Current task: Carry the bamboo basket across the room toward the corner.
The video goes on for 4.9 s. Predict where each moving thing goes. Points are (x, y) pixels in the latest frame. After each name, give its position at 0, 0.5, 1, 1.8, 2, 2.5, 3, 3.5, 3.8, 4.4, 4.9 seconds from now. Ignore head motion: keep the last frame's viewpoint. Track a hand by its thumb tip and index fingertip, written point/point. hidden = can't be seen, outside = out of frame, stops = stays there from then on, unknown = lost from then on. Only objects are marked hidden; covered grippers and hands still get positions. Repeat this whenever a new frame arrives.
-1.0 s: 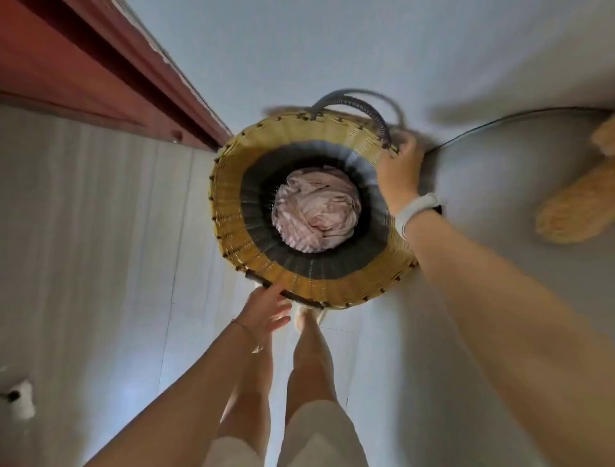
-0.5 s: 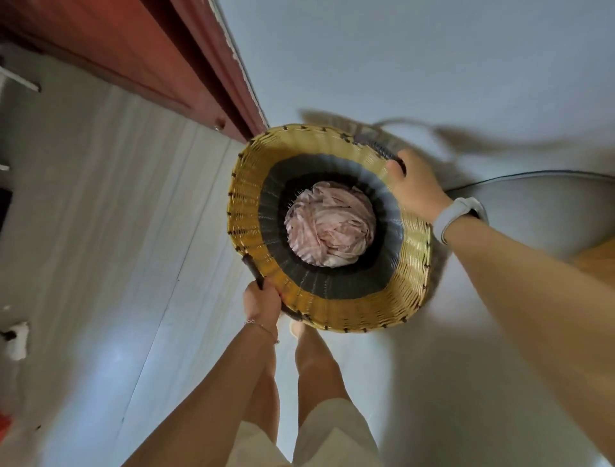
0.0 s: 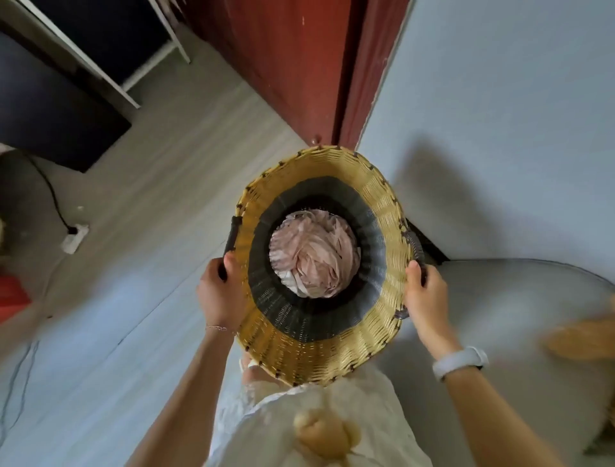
woven bamboo basket with pink clothes: (320, 264) (90, 451) outside outside outside outside outside outside outside hidden hidden
left hand: (227, 251)/(236, 272) outside outside outside outside outside outside outside outside unknown
right hand: (410, 260)/(405, 279) (183, 364)/(189, 401) outside outside outside outside outside unknown

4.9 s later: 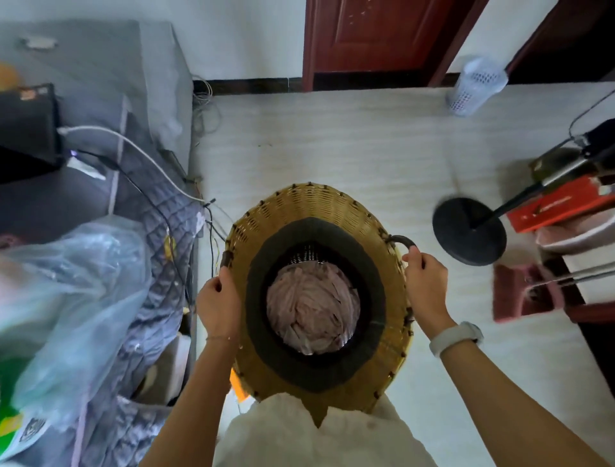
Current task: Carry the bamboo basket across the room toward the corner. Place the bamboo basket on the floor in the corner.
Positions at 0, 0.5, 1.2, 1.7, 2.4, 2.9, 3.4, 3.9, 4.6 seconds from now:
woven bamboo basket with pink clothes: (316, 299) (300, 144) (258, 18) outside (230, 11) (229, 23) (225, 23) (233, 46) (225, 42)
left hand: (223, 270)/(231, 298) (221, 123)/(235, 141) (194, 5)/(205, 16) outside (192, 7)/(198, 4) (194, 21)/(197, 28) (199, 31)/(185, 34) (200, 33)/(193, 31) (182, 45)/(180, 53)
right hand: (418, 247)/(406, 264) (374, 98)/(368, 121) outside/(303, 3) outside (267, 4)/(266, 14) (266, 17)/(266, 25) (256, 10)/(263, 10) (274, 54)/(278, 59) (265, 30)/(267, 36)

